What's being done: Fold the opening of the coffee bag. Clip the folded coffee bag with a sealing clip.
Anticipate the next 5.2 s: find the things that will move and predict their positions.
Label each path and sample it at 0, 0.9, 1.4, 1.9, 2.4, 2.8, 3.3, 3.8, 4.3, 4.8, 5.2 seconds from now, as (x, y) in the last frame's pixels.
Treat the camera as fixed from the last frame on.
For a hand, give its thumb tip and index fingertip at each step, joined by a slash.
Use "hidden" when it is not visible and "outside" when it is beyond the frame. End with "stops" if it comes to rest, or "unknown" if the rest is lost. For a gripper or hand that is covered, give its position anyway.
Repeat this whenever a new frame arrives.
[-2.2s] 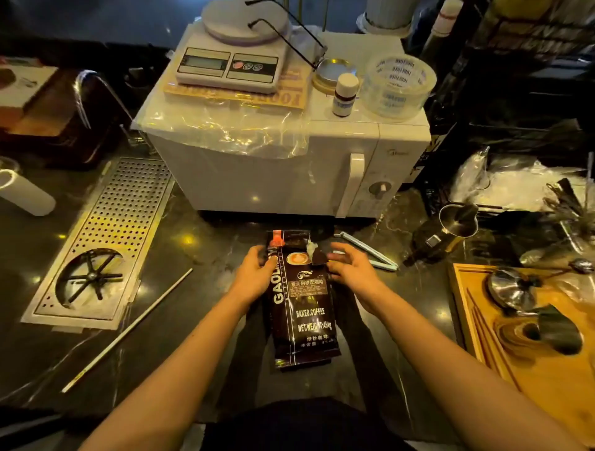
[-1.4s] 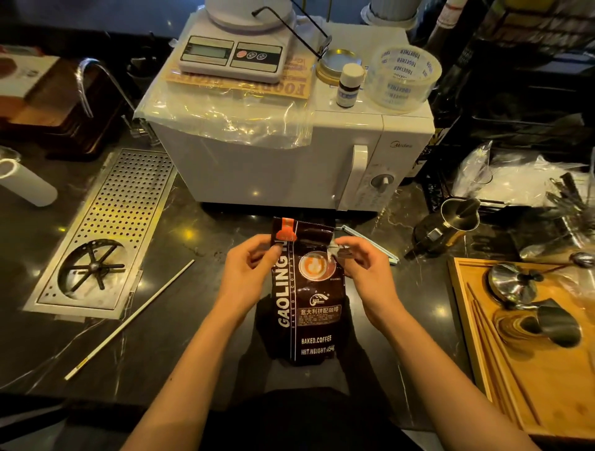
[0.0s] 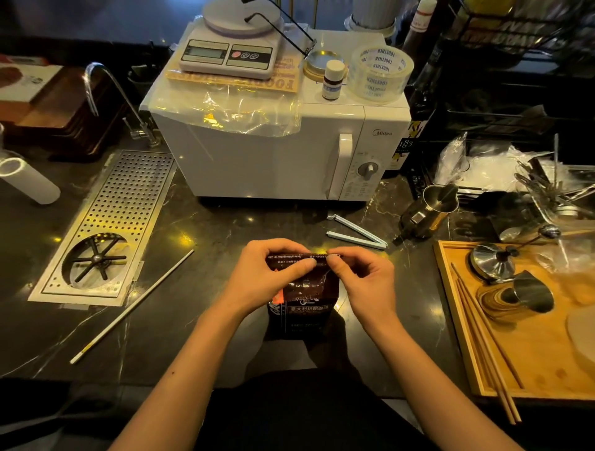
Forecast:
light blue sealing clip: (359, 234) (359, 234) (359, 234) (359, 234) (359, 234) (359, 234) (359, 234) (359, 234) (353, 232) (354, 236) (348, 215)
left hand: (309, 262)/(309, 255) (309, 259)/(302, 257) (297, 252)/(297, 251) (286, 250)/(296, 247) (285, 254)/(289, 249) (291, 262)/(294, 255) (293, 252)/(294, 246) (291, 253)/(293, 247) (287, 256)/(288, 253) stops
right hand: (330, 257)/(328, 250) (317, 251)/(315, 255) (317, 249)/(318, 250) (334, 244)/(327, 243) (326, 254)/(321, 253) (323, 255)/(319, 252) (308, 248)/(310, 252) (323, 244)/(319, 249) (357, 237)/(356, 227) (365, 248)/(367, 244) (358, 242)/(357, 235)

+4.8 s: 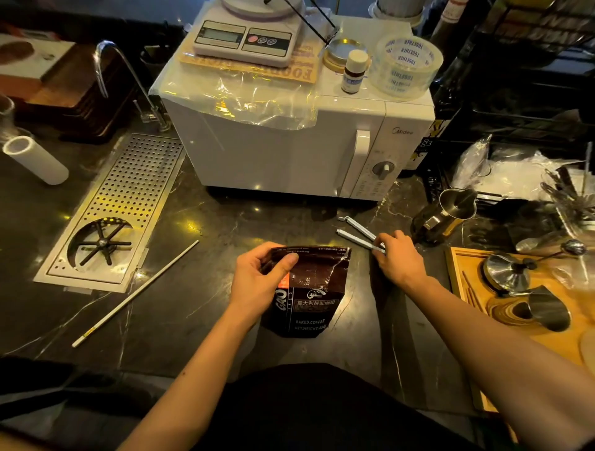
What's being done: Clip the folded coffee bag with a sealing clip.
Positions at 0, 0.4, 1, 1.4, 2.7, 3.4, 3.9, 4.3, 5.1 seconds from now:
light blue sealing clip: (363, 236) (359, 217) (330, 267) (312, 268) (302, 262) (303, 263) (304, 267) (297, 270) (298, 272)
left hand: (294, 257)/(294, 256) (294, 257)/(295, 254) (291, 264)/(295, 250) (292, 263)/(284, 237) (271, 264)/(275, 251) (272, 263)/(275, 258) (288, 266)/(288, 252) (285, 269)/(285, 260) (284, 275)/(281, 264)
right hand: (374, 250)/(376, 245) (368, 245)/(367, 238) (352, 271)/(351, 258) (335, 265)/(340, 247) (323, 265)/(329, 250) (324, 265)/(330, 250) (319, 272)/(322, 253) (304, 270)/(296, 249) (311, 278)/(309, 257)

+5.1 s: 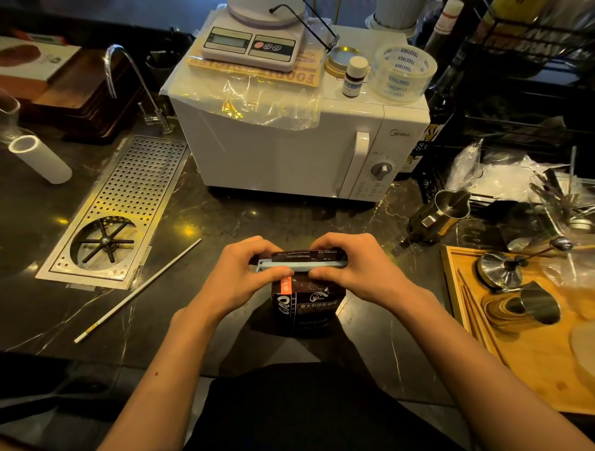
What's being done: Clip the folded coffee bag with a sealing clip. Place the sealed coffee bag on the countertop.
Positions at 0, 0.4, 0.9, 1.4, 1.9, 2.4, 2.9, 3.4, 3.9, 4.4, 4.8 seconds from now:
dark brown coffee bag: (309, 292) (312, 289) (312, 288) (311, 289) (310, 287) (311, 285) (309, 274) (299, 231) (292, 239) (411, 291) outside
light blue sealing clip: (301, 265) (308, 261) (308, 260) (306, 261) (309, 254) (310, 252) (308, 237) (301, 195) (299, 205) (427, 249) outside
left hand: (287, 268)/(285, 257) (276, 264)/(277, 251) (273, 263)/(277, 249) (272, 262)/(275, 249) (295, 283)/(284, 252) (299, 303)/(284, 259) (294, 288)/(280, 249) (276, 250)/(263, 206) (267, 254)/(262, 208) (395, 317)/(385, 253) (593, 442)/outside
right hand: (313, 270)/(312, 251) (329, 268)/(325, 251) (337, 264)/(336, 248) (342, 266)/(343, 249) (334, 279)/(339, 254) (327, 298)/(343, 261) (325, 285)/(343, 254) (314, 254)/(338, 220) (305, 267)/(334, 237) (429, 327)/(468, 298) outside

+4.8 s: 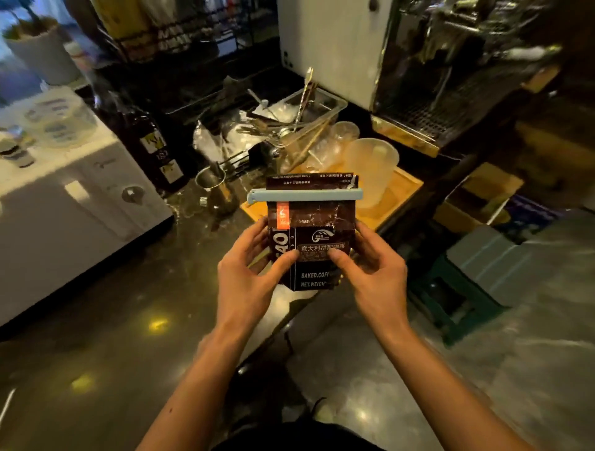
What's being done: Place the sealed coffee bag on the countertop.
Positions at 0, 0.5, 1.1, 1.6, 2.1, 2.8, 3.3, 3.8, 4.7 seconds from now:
dark brown coffee bag: (311, 232) (414, 222) (571, 277) outside outside outside outside outside outside
light blue sealing clip: (306, 195) (426, 182) outside outside outside outside outside outside outside
left hand: (301, 256)/(276, 215) (388, 235)/(383, 192) (529, 278)/(547, 228) outside outside outside outside outside outside
right hand: (336, 251)/(354, 215) (428, 248)/(464, 222) (574, 314)/outside outside outside outside outside outside outside

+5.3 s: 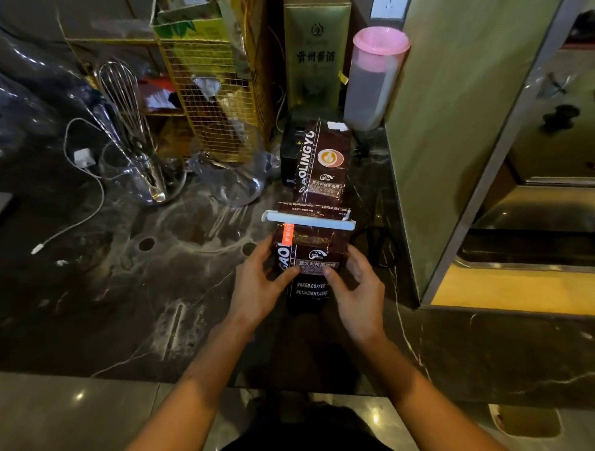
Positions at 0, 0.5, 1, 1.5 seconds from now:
dark brown coffee bag: (310, 254) (313, 247) (317, 229) (320, 210)
light blue sealing clip: (309, 220) (316, 217) (319, 198) (319, 178)
left hand: (298, 268)/(286, 229) (302, 274)/(284, 225) (306, 259)/(291, 225) (313, 235)/(298, 207)
right hand: (325, 271)/(341, 242) (318, 279)/(342, 245) (318, 265)/(337, 237) (320, 237)/(341, 214)

